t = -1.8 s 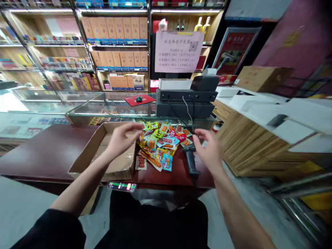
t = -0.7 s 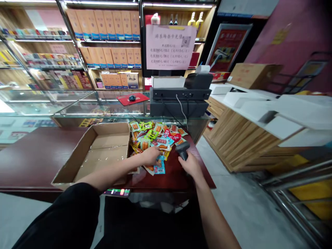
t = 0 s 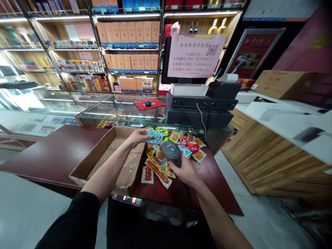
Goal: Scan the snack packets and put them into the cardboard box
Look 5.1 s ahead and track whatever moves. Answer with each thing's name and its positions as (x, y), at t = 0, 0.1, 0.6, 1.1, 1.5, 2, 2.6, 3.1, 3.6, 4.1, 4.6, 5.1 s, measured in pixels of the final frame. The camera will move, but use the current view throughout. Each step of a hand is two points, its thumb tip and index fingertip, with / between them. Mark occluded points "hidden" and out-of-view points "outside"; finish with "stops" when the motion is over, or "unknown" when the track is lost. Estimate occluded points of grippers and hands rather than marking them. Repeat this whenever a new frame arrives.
gray handheld barcode scanner: (172, 153) (172, 150) (172, 149) (173, 149) (168, 150) (182, 152) (187, 153) (201, 160) (215, 168) (201, 159) (175, 150) (175, 151)
blue snack packet: (155, 137) (154, 136) (156, 137) (156, 137) (133, 134) (139, 141) stops
blue snack packet: hidden hidden hidden hidden hidden hidden hidden (180, 151) (187, 153) (175, 140) (158, 136) (157, 137)
left hand: (153, 136)/(150, 135) (154, 136)/(150, 134) (156, 137)/(152, 136) (155, 137)/(151, 136) (133, 133)/(130, 132) (139, 138)/(136, 138) (137, 140)/(134, 138) (176, 148)/(176, 146) (184, 161)/(182, 152) (176, 141)/(172, 138) (155, 136)/(154, 135) (156, 138)/(153, 137)
right hand: (168, 162)/(167, 159) (167, 159)/(166, 157) (168, 156)/(169, 149) (169, 156)/(169, 153) (164, 157)/(164, 158) (175, 159)/(178, 162) (180, 161)/(182, 163) unknown

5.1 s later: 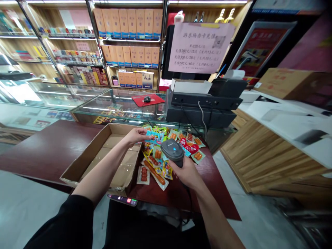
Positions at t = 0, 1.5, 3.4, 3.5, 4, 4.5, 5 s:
gray handheld barcode scanner: (173, 152) (158, 147) (211, 165) (206, 164) (172, 156) (166, 156) (165, 156)
blue snack packet: (155, 138) (130, 147) (132, 151) stops
blue snack packet: hidden hidden (180, 151) (179, 148) (150, 140) (147, 142) (148, 142)
left hand: (153, 138)/(150, 136) (131, 146)/(125, 144) (180, 150)/(182, 147) (177, 147)/(179, 142) (150, 139)/(145, 136) (147, 141)/(142, 138) (147, 141)/(143, 139)
right hand: (169, 161)/(169, 158) (152, 156)/(154, 157) (204, 173)/(204, 169) (200, 172)/(199, 169) (166, 165)/(167, 162) (162, 164)/(162, 162) (161, 163)/(160, 158)

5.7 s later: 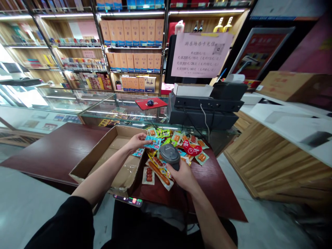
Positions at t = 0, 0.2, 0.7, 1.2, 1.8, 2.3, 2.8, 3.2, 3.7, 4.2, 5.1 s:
gray handheld barcode scanner: (171, 156) (171, 156) (165, 152) (156, 151) (172, 152) (211, 163) (216, 165) (205, 162) (187, 156) (173, 154) (175, 155)
blue snack packet: (153, 142) (152, 141) (137, 141) (130, 158) (132, 160) stops
blue snack packet: hidden hidden hidden hidden hidden (183, 154) (185, 155) (181, 152) (164, 143) (154, 141) (157, 143)
left hand: (152, 142)/(147, 139) (152, 140)/(146, 138) (136, 139)/(133, 138) (132, 156)/(130, 156) (142, 146)/(140, 146) (186, 150)/(187, 149) (181, 157)/(185, 156) (178, 150)/(177, 151) (163, 141)/(160, 139) (153, 136)/(154, 133) (157, 141)/(155, 140)
right hand: (167, 163)/(167, 161) (167, 164)/(167, 161) (162, 161)/(162, 156) (152, 158)/(153, 156) (168, 160)/(169, 159) (204, 170)/(204, 170) (211, 173)/(208, 169) (201, 170)/(199, 168) (183, 163)/(183, 164) (169, 161)/(169, 159) (171, 163)/(170, 160)

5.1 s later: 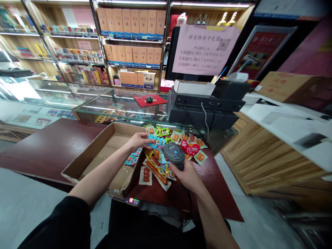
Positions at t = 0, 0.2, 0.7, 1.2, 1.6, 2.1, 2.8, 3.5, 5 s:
gray handheld barcode scanner: (174, 155) (174, 155) (174, 155) (166, 152) (162, 149) (166, 149) (208, 163) (208, 165) (169, 156)
blue snack packet: (156, 142) (156, 143) (157, 143) (134, 135) (136, 141) stops
blue snack packet: hidden hidden hidden hidden hidden hidden (181, 154) (180, 155) (150, 143)
left hand: (156, 141)/(154, 139) (156, 140)/(152, 139) (156, 141)/(153, 140) (135, 133)/(133, 133) (139, 140)/(133, 138) (139, 138)/(135, 136) (178, 150)/(180, 150) (176, 157)/(181, 154) (151, 143)/(150, 141)
right hand: (170, 163)/(169, 160) (170, 164)/(169, 160) (170, 164)/(168, 159) (162, 161)/(162, 158) (157, 157)/(158, 155) (161, 157)/(163, 158) (203, 171)/(203, 172) (203, 174)/(202, 173) (165, 164)/(165, 163)

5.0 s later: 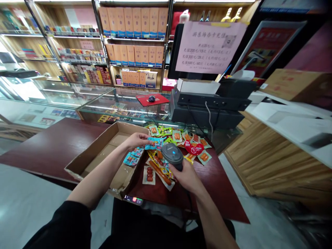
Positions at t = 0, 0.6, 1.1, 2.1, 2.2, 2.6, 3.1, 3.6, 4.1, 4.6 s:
gray handheld barcode scanner: (173, 156) (172, 155) (160, 155) (185, 156) (190, 157) (208, 167) (214, 171) (214, 172) (203, 169) (184, 156)
blue snack packet: (154, 143) (154, 143) (133, 145) (136, 149) stops
blue snack packet: hidden hidden hidden (169, 157) (169, 157) (169, 157) (171, 162) (174, 159) (172, 145) (164, 142)
left hand: (155, 143)/(153, 141) (154, 143)/(153, 141) (134, 144)/(131, 143) (148, 143)/(148, 141) (161, 150)/(161, 148) (168, 169)/(169, 166) (171, 172)/(173, 166) (175, 166)/(174, 165) (171, 140)/(168, 142) (163, 142)/(161, 139)
right hand: (169, 164)/(169, 163) (168, 164)/(168, 162) (157, 162)/(158, 159) (180, 164)/(181, 162) (185, 167)/(186, 167) (203, 175)/(203, 175) (209, 180)/(208, 181) (210, 182)/(208, 181) (200, 178)/(198, 174) (181, 165)/(180, 160)

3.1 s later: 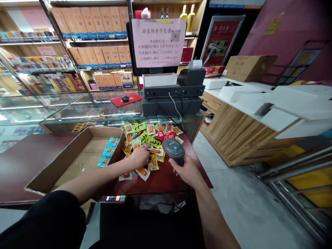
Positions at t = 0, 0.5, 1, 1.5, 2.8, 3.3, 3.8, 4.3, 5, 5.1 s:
gray handheld barcode scanner: (174, 151) (174, 152) (165, 151) (150, 145) (149, 145) (149, 145) (150, 145) (150, 145) (124, 152) (126, 151)
blue snack packet: (147, 154) (149, 150) (143, 138) (135, 136) (135, 140) (134, 139) (134, 139) (128, 136) (109, 145) (110, 145)
left hand: (146, 162)/(148, 157) (149, 156)/(149, 156) (138, 133)/(137, 135) (132, 137)/(132, 134) (136, 138)/(137, 135) (135, 140)/(136, 133) (135, 140)/(134, 135) (129, 137)/(128, 131) (112, 144)/(108, 141) (113, 144)/(109, 142)
right hand: (170, 160)/(172, 160) (171, 161)/(171, 160) (162, 159)/(163, 157) (147, 153)/(148, 149) (146, 152)/(146, 149) (146, 153)/(146, 150) (146, 153)/(147, 151) (147, 153)/(149, 151) (121, 160)/(123, 155) (121, 159)/(124, 154)

